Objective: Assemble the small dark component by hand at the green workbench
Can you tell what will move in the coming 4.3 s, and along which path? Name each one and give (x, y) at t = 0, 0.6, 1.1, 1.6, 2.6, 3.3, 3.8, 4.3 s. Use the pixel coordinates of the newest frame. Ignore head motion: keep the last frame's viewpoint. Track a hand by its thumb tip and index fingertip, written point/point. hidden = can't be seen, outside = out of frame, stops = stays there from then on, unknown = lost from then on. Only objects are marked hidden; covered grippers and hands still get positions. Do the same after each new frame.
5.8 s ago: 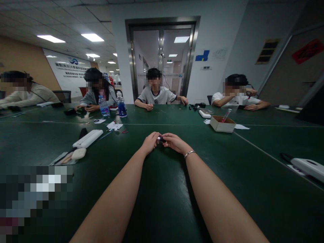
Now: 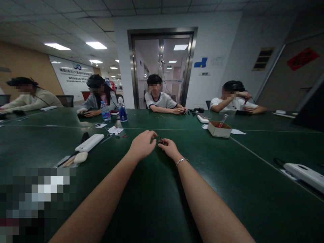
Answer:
left hand: (156, 140)/(158, 138) (159, 142)/(159, 139) (158, 142)/(158, 140) (158, 141)/(158, 140) (158, 139)/(156, 144) (157, 137)/(156, 147) (156, 138)/(156, 146) (157, 141)/(157, 141)

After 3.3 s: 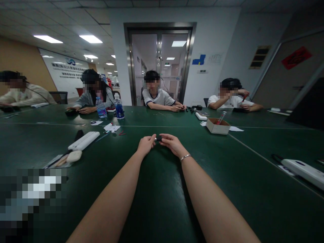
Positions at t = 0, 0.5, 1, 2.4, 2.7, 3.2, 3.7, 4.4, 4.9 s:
left hand: (156, 135)/(155, 145) (155, 135)/(154, 144) (156, 138)/(156, 139) (156, 136)/(155, 142) (155, 136)/(155, 141) (150, 132)/(152, 141) (156, 138)/(156, 139) (153, 137)/(154, 134) (155, 138)/(154, 134)

